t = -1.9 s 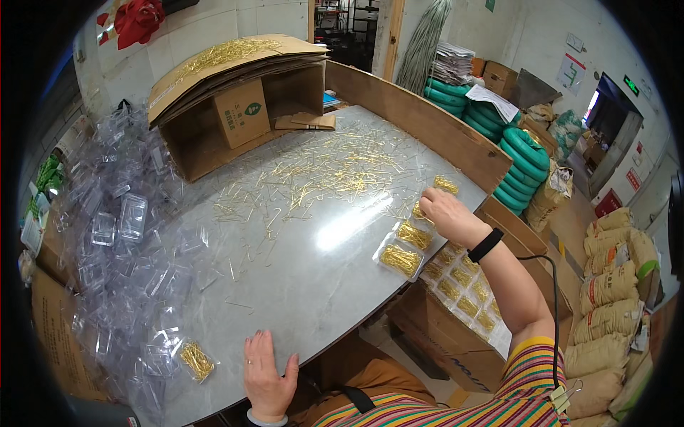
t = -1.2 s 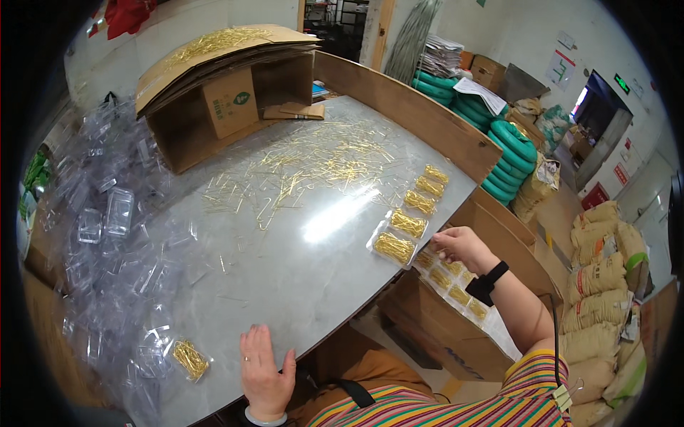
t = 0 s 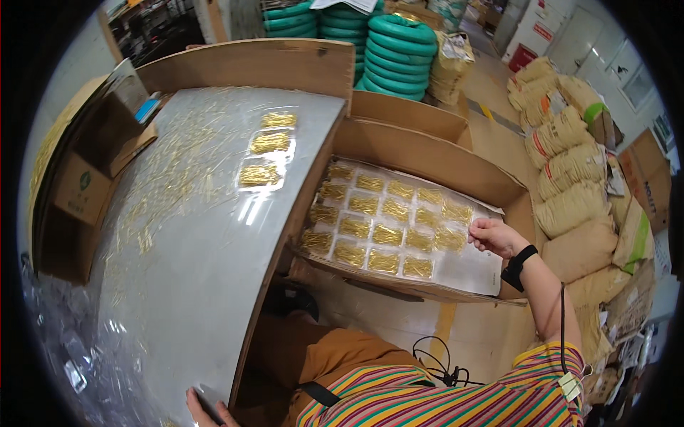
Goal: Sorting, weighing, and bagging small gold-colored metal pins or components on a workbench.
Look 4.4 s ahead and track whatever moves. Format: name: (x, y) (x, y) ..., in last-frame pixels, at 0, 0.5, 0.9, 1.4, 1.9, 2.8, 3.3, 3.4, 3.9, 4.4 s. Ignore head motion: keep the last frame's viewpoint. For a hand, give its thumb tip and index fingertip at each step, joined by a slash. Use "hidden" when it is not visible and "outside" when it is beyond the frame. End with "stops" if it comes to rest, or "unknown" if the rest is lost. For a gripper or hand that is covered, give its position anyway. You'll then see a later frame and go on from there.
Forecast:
clear plastic tray of gold pins: (450, 238) (446, 279) stops
clear plastic tray of gold pins: (457, 212) (449, 255) stops
clear plastic tray of gold pins: (259, 175) (259, 175) (259, 175) (259, 175) (275, 203) (230, 319) (230, 320) (228, 321) (237, 315) (236, 314)
clear plastic tray of gold pins: (270, 142) (270, 142) (270, 142) (270, 142) (272, 167) (201, 284) (204, 282) (204, 283) (206, 280) (207, 279)
left hand: (217, 401)/(192, 391) (212, 405)/(191, 393) (217, 405)/(194, 394) (225, 405)/(198, 392) (226, 404)/(200, 392) (231, 336)/(196, 320) (236, 336)/(210, 317) (230, 333)/(203, 317) (237, 315)/(216, 300) (241, 318)/(221, 303)
right hand: (468, 228)/(471, 234) (460, 268)/(462, 273) (456, 240)/(461, 245) (300, 150)/(303, 160) (298, 175)/(305, 184) (234, 285)/(247, 293) stops

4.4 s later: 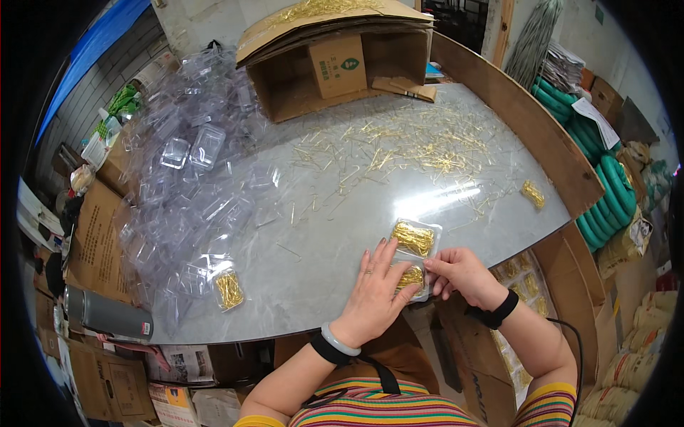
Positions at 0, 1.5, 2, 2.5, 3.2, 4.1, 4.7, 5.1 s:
clear plastic tray of gold pins: (408, 280) (544, 367) (532, 373) (529, 367) (534, 367) hidden hidden hidden
clear plastic tray of gold pins: (413, 238) (564, 348) (547, 358) (547, 354) (549, 353) hidden hidden hidden
clear plastic tray of gold pins: (532, 194) (532, 194) (532, 194) (532, 194) (532, 194) (532, 194) (539, 199) (456, 250)
clear plastic tray of gold pins: (229, 289) (229, 289) (229, 289) (229, 289) (229, 289) (234, 283) (311, 285) (315, 287)
left hand: (413, 287)/(408, 263) (357, 269)/(360, 251) (355, 265)/(357, 247) (358, 267)/(358, 248) (364, 275)/(368, 257) (252, 311)/(231, 285) (322, 321)/(289, 281) (323, 320)/(298, 279)
right hand: (425, 260)/(426, 273) (561, 366)/(558, 373) (546, 372)/(543, 377) (544, 368)/(540, 374) (556, 372)/(553, 379) (530, 226)/(529, 229) (552, 213)/(549, 214) (482, 259)/(477, 260)

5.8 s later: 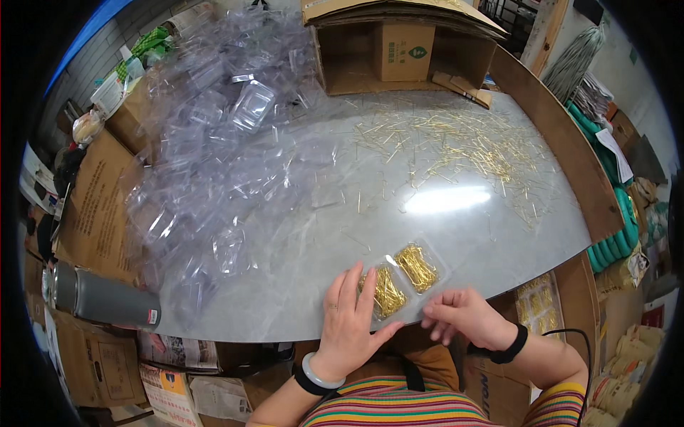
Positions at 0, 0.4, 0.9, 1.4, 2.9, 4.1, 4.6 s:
clear plastic tray of gold pins: (416, 267) (414, 266) (364, 254) (366, 234) stops
clear plastic tray of gold pins: (384, 291) (381, 282) (330, 276) (338, 283) (338, 267) stops
small bunch of loose gold pins: hidden hidden hidden (520, 206) (424, 272) (418, 279) (418, 279)
left hand: (395, 324)/(371, 272) (410, 327)/(417, 291) (360, 312)/(361, 279) (355, 314)/(342, 287) (347, 328)/(347, 313) (318, 335)/(328, 301) (313, 336)/(324, 299)
right hand: (429, 306)/(426, 314) (441, 186)/(424, 171) (473, 158)/(469, 146) (522, 221)/(523, 198) (437, 294)/(456, 259) (518, 275)/(522, 262) (517, 250)/(516, 238)

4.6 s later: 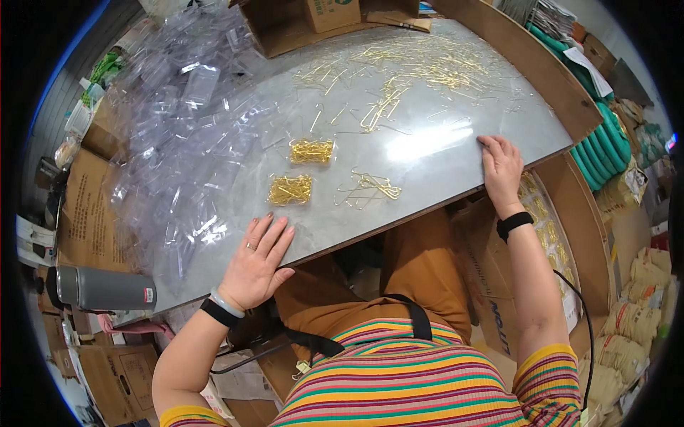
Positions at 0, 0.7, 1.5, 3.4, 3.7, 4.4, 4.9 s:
blue digital scale: (426, 9) (426, 9) hidden (415, 157) stops
left hand: (289, 273)/(290, 231) (287, 300)/(287, 255) (294, 345)/(291, 314) (302, 280)/(298, 235) (303, 280)/(298, 235) (297, 290)/(292, 247) (289, 302)/(283, 258)
right hand: (485, 152)/(481, 141) (481, 38)/(478, 40) (444, 21)/(442, 22) (464, 174)/(457, 169) (423, 212)/(420, 192) (443, 199)/(450, 182) (454, 186)/(462, 157)

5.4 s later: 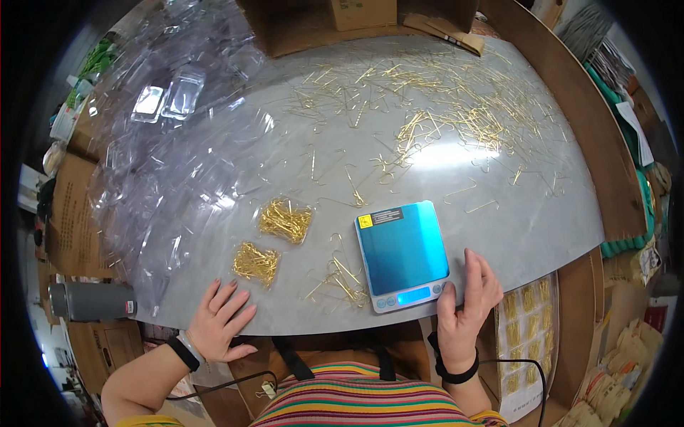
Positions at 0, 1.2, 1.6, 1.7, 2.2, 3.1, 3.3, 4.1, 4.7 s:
clear plastic tray of gold pins: (256, 264) (256, 264) (256, 264) (258, 262) (230, 289) (403, 245) stops
left hand: (254, 350)/(252, 309) (247, 326)/(237, 287) (227, 246)/(232, 250) (239, 247)/(241, 254) (209, 288)/(213, 296) (362, 247)/(361, 257) (356, 248)/(357, 259) (348, 245)/(351, 257) (359, 246)/(358, 258)
right hand: (448, 288)/(469, 253) (448, 292)/(465, 273) (454, 289)/(468, 267) (454, 289)/(468, 267) (448, 298)/(458, 278) (439, 299)/(448, 280) (441, 300)/(450, 280) unknown

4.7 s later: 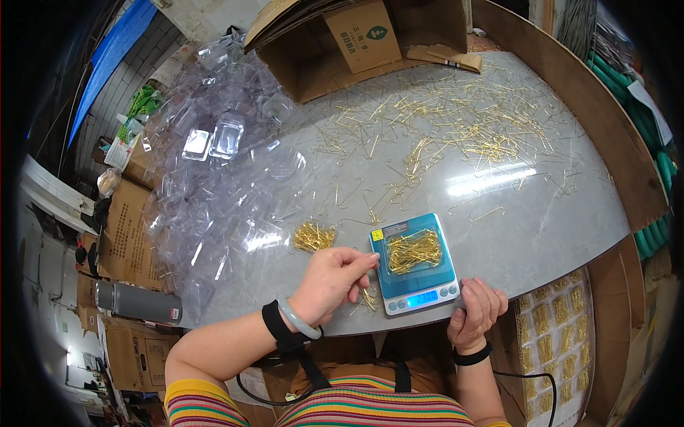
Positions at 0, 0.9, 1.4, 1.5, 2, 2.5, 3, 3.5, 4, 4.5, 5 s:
clear plastic tray of gold pins: (314, 237) (314, 237) (314, 237) (314, 239) (407, 253) (409, 257) (409, 257) (409, 257) (416, 255) (332, 253) (299, 240)
clear plastic tray of gold pins: (414, 251) (355, 272) (272, 294) stops
left hand: (375, 257)/(376, 269) (329, 276)/(333, 282) (263, 306)/(272, 308) (260, 306)/(269, 304) (252, 308)/(250, 299) (241, 305)/(242, 296) (237, 302)/(239, 295) (240, 302)/(241, 296) (245, 305)/(245, 297) (252, 305)/(247, 295) (230, 290)/(232, 284)
right hand: (457, 308)/(463, 288) (486, 293)/(485, 277) (362, 220)/(372, 228) (356, 221)/(366, 229) (447, 218)/(450, 223) (488, 241)/(487, 255) (488, 250)/(484, 256) (487, 250)/(483, 254) (448, 247)/(447, 256) (341, 250)/(347, 252) (576, 406)/(574, 408)

